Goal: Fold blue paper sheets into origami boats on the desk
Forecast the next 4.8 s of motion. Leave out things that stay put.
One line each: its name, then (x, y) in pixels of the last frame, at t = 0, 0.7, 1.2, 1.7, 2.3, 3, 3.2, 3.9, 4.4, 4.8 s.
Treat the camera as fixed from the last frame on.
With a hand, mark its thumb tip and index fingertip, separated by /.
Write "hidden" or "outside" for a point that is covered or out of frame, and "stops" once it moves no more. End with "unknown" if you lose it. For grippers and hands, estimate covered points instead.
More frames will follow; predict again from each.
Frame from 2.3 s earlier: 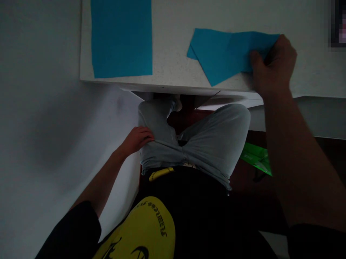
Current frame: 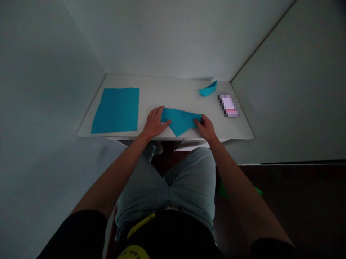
blue origami paper: (180, 121) (182, 127) (184, 129) (182, 126) (184, 125) (185, 125) (184, 126) (183, 129) (184, 133) (183, 134)
left hand: (170, 120)/(165, 106) (163, 123)/(168, 120) (188, 142)/(187, 125) (190, 139)/(189, 135) (182, 131)/(185, 126) (181, 134)/(186, 130) (182, 134)/(186, 132) (168, 138)/(171, 129) (170, 134)/(170, 131) (169, 133)/(165, 124)
right hand: (193, 120)/(196, 122) (199, 123)/(196, 122) (196, 126)/(193, 122) (198, 120)/(196, 117) (192, 127)/(191, 121) (195, 139)/(194, 135) (194, 134)/(194, 133) (197, 127)/(195, 123) (196, 128)/(196, 120) (195, 132)/(195, 122)

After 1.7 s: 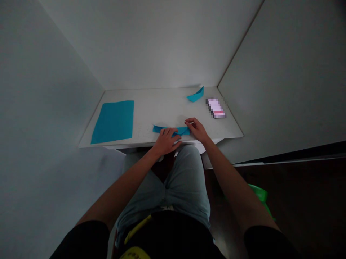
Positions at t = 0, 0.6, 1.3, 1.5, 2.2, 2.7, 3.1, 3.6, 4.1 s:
blue origami paper: (173, 130) (175, 129) (175, 129) (175, 130) (174, 133) (176, 136) (175, 138) (174, 139) (171, 145)
left hand: (180, 142)/(180, 138) (173, 135)/(176, 130) (173, 138)/(177, 133) (174, 138)/(177, 136) (161, 143)/(164, 134) (162, 138)/(163, 136) (162, 138)/(158, 129) (159, 135)/(162, 132) (157, 142)/(159, 141)
right hand: (186, 124)/(185, 121) (182, 131)/(181, 125) (185, 142)/(184, 137) (185, 136)/(185, 136) (187, 130)/(185, 127) (187, 131)/(186, 124) (186, 135)/(186, 125) (188, 133)/(187, 132) (184, 143)/(184, 140)

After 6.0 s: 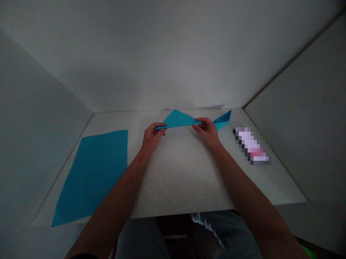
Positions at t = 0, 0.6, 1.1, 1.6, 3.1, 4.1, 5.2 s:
blue origami paper: (177, 119) (179, 129) (177, 128) (179, 130) (179, 133) (175, 131) (177, 122)
left hand: (165, 128)/(165, 125) (171, 133)/(170, 123) (170, 133)/(171, 128) (171, 129)/(169, 128) (183, 144)/(177, 140) (173, 132)/(173, 126) (159, 121)/(159, 126)
right hand: (192, 126)/(195, 120) (190, 127)/(188, 124) (186, 133)/(183, 126) (190, 128)/(191, 126) (180, 140)/(176, 126) (185, 132)/(180, 130) (194, 122)/(195, 124)

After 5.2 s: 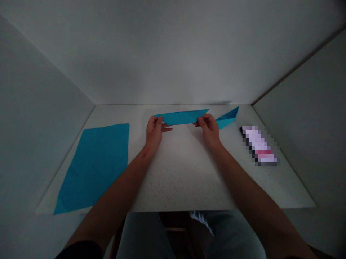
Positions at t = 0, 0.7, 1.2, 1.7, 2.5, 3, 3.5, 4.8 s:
blue origami paper: (181, 117) (182, 127) (181, 126) (181, 125) (188, 141) (239, 123) (235, 126) (235, 126)
blue paper sheet: (97, 163) (97, 163) (97, 163) (97, 163) (97, 163) (97, 163) (97, 163) (173, 133)
left hand: (162, 115)/(161, 121) (172, 119)/(170, 131) (157, 113)/(167, 121) (157, 114)/(167, 121) (168, 120)/(179, 127) (173, 123)/(182, 127) (178, 133)/(179, 137) (162, 114)/(172, 121)
right hand: (199, 118)/(200, 120) (192, 124)/(190, 134) (200, 118)/(195, 130) (196, 134)/(198, 123) (203, 161)/(200, 160) (240, 138)/(238, 134) (110, 151)/(124, 130) (191, 118)/(205, 97)

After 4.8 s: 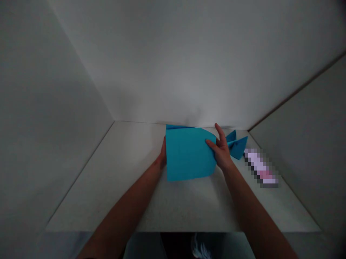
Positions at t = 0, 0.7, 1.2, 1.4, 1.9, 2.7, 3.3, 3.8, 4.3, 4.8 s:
blue paper sheet: (189, 152) (192, 157) (193, 161) (192, 163) (191, 169) (191, 171) (187, 171) (187, 168) (188, 166) (189, 155)
left hand: (180, 134)/(185, 140) (181, 140)/(177, 135) (182, 147)/(182, 144) (181, 140)/(179, 142) (179, 133)/(177, 139) stops
right hand: (207, 140)/(216, 124) (212, 141)/(206, 132) (211, 141)/(212, 129) (211, 140)/(207, 133) (208, 142)/(202, 143) (210, 140)/(212, 134) unknown

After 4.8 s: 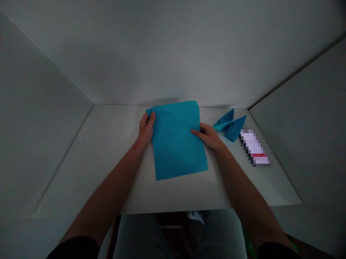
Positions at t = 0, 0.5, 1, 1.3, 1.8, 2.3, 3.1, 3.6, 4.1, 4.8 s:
blue paper sheet: (177, 139) (181, 124) (183, 135) (179, 132) (180, 122) (180, 124) (180, 127) (183, 144) (181, 143) (180, 146)
left hand: (154, 112)/(156, 113) (167, 121)/(165, 117) (166, 121)/(165, 119) (164, 119)/(158, 111) (161, 116)/(155, 111) (170, 130)/(172, 123) (171, 134)/(177, 133) (179, 151)/(179, 142) (180, 141)/(171, 124) (178, 140)/(176, 131)
right hand: (192, 131)/(188, 127) (196, 125)/(193, 120) (201, 121)/(196, 118) (195, 126)/(193, 122) (195, 126)/(194, 123) (190, 137)/(187, 133) (189, 130)/(190, 129) (187, 130)/(189, 124) (186, 134)/(190, 127) (191, 135)/(186, 134)

